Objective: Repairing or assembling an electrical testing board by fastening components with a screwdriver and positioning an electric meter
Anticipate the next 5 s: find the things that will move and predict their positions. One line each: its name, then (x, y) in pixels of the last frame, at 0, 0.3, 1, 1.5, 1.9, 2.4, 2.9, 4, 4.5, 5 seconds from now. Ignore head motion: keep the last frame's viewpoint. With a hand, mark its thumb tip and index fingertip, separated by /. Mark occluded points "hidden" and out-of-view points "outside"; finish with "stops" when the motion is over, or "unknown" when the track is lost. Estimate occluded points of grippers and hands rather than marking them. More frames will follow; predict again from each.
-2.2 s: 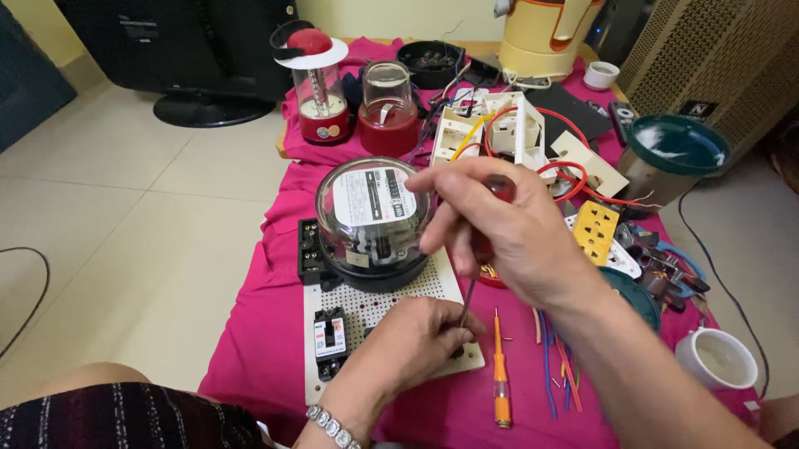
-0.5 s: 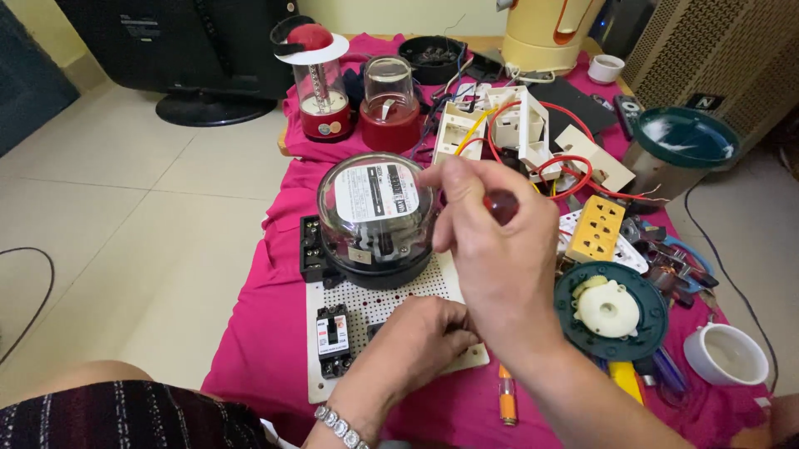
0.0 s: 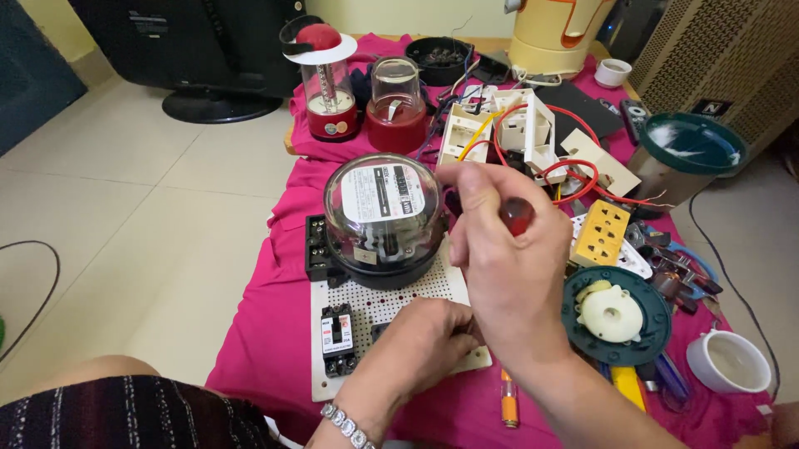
red-handled screwdriver: (513, 222) (477, 245) (496, 225) (493, 206) (529, 222) (533, 263) (568, 246) (488, 365) stops
black socket base: (380, 332) (378, 331) (383, 330) (382, 330) (385, 331) (454, 326) (448, 335) (453, 338) stops
left hand: (467, 349)/(472, 346) (468, 351)/(484, 353) (467, 351)/(488, 350) (464, 351)/(485, 352) (471, 349)/(473, 344) (466, 354)/(475, 336) (443, 363)/(448, 316) (442, 357)/(441, 322) (456, 368)/(454, 318) (459, 368)/(453, 320)
right hand: (461, 181)/(433, 185) (429, 236)/(383, 215) (440, 179)/(403, 214) (427, 230)/(416, 268) (478, 184)/(451, 210) (498, 271)/(483, 256) (537, 243)/(520, 213) (499, 359)/(470, 331) (531, 288)/(527, 282) (513, 296)/(511, 294)

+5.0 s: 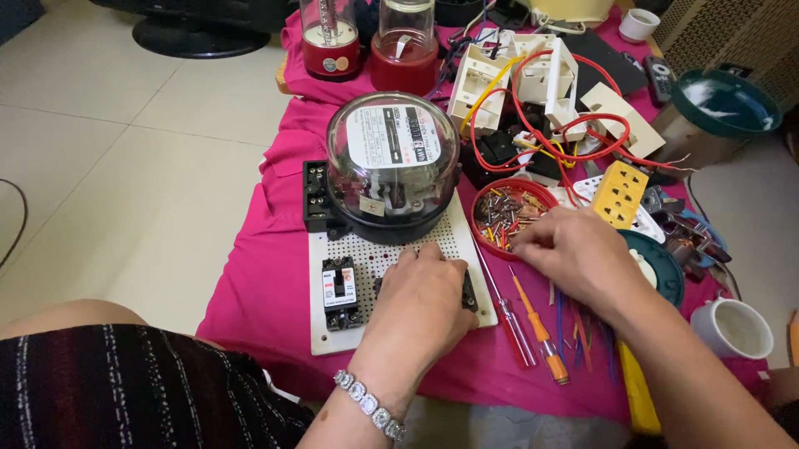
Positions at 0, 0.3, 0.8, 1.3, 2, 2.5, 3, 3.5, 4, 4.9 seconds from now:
black socket base: (467, 292) (467, 293) (469, 295) (399, 297) stops
left hand: (466, 319)/(462, 271) (463, 318)/(462, 273) (466, 314)/(458, 285) (498, 331)/(485, 305) (497, 331)/(488, 304) (495, 335)/(486, 307) (496, 334)/(485, 309) stops
right hand: (524, 251)/(520, 249) (511, 243)/(501, 244) (517, 222)/(512, 222) (522, 216)/(523, 215) (593, 226)/(559, 225) (575, 236)/(545, 231) (562, 235)/(519, 235) (572, 237)/(539, 240) (568, 237)/(535, 243) (565, 218)/(531, 208)

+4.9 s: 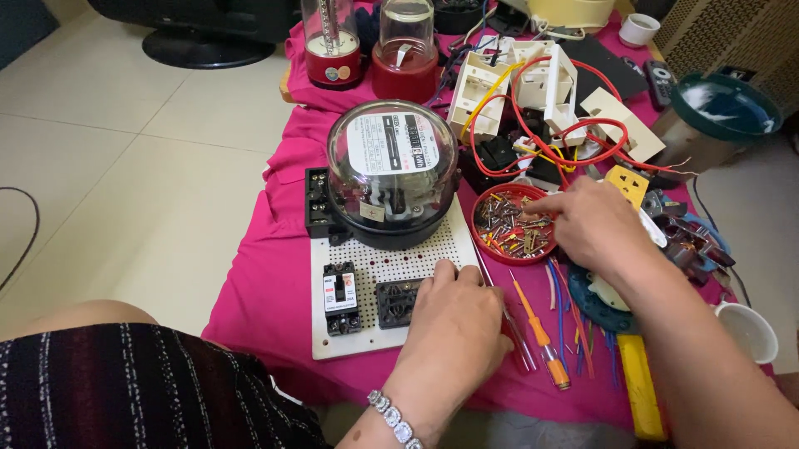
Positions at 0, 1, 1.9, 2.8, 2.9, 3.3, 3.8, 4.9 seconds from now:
small metal screw: hidden hidden (481, 221) (463, 230) (466, 221) (424, 253) (427, 258) (425, 263)
left hand: (498, 341)/(489, 318) (500, 339)/(488, 317) (469, 242)/(471, 232) (450, 230)/(465, 250) (495, 262)/(496, 270) (476, 309)/(467, 282) (478, 302)/(471, 280) (478, 303)/(471, 268)
right hand: (566, 222)/(532, 212) (525, 217)/(520, 213) (504, 220)/(496, 204) (472, 229)/(469, 219) (480, 226)/(475, 214) (440, 252)/(433, 253) (442, 257)/(434, 256) (440, 261)/(434, 261)

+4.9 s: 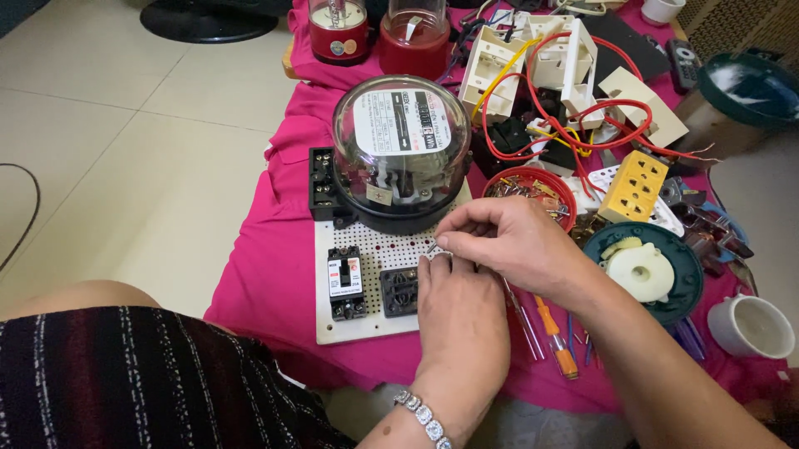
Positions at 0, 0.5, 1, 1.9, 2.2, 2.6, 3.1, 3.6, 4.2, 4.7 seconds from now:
small metal screw: (433, 246) (434, 245) (396, 262) (449, 240) (446, 244) stops
left hand: (487, 288)/(480, 253) (486, 289)/(477, 258) (489, 283)/(476, 250) (486, 289)/(481, 271) (489, 287)/(482, 266) (488, 290)/(480, 264) (489, 289)/(484, 266) (489, 291)/(479, 272) stops
right hand: (450, 244)/(442, 244) (452, 244)/(443, 244) (410, 256)/(405, 248) (468, 234)/(461, 233) (464, 239)/(455, 239) (466, 241)/(455, 239) (464, 242)/(453, 240) stops

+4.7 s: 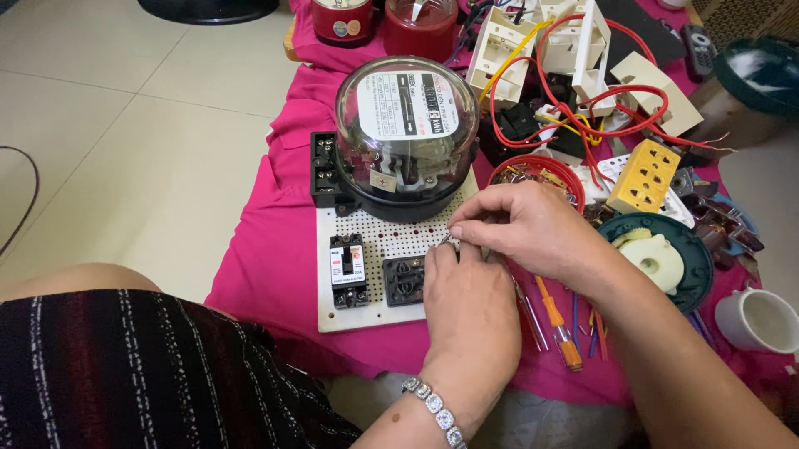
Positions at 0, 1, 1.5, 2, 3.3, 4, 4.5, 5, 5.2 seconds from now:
black socket base: (406, 281) (404, 285) (403, 287) (403, 289) (402, 291) (401, 295) (400, 295) (399, 296) (472, 270)
small metal screw: (448, 237) (389, 263) hidden hidden hidden hidden hidden hidden hidden
left hand: (495, 281)/(486, 265) (487, 282)/(482, 272) (492, 292)/(489, 281) (500, 281)/(490, 261) (502, 278)/(487, 255) (516, 283)/(508, 273) (506, 266)/(501, 246) (504, 269)/(500, 236) (461, 286)/(465, 236)
right hand: (466, 233)/(456, 232) (399, 254)/(406, 255) (391, 254)/(398, 260) (402, 256)/(398, 255) (403, 252)/(403, 256) (399, 251)/(405, 262) (444, 252)/(427, 246) (384, 262)/(410, 250) (485, 210)/(485, 210)

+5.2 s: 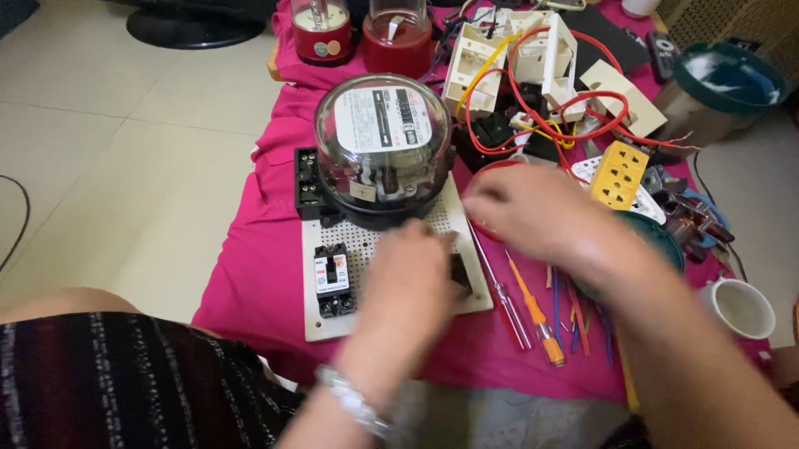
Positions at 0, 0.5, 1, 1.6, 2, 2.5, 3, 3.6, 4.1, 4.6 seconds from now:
red-handled screwdriver: (501, 292) (501, 292) (515, 286) (553, 165) (545, 164) (546, 161) (551, 148) (454, 125) (416, 159) (417, 157)
black socket base: (457, 274) (420, 282) (421, 279) (424, 280) (423, 278) (423, 281) (422, 281) (425, 283) (410, 286) (410, 285)
left hand: (447, 290)/(449, 242) (375, 322)/(361, 254) (371, 316)/(369, 262) (380, 314)/(379, 262) (375, 310)/(380, 261) (369, 287)/(379, 264) (371, 273)/(375, 270) stops
right hand: (465, 215)/(466, 215) (502, 306)/(503, 292) (518, 297)/(493, 238) (546, 172)/(529, 170) (531, 169)/(523, 181) (532, 177)/(519, 178) (525, 200)/(517, 194) (423, 187)/(417, 184) (399, 216)/(397, 215) (399, 214)/(396, 214)

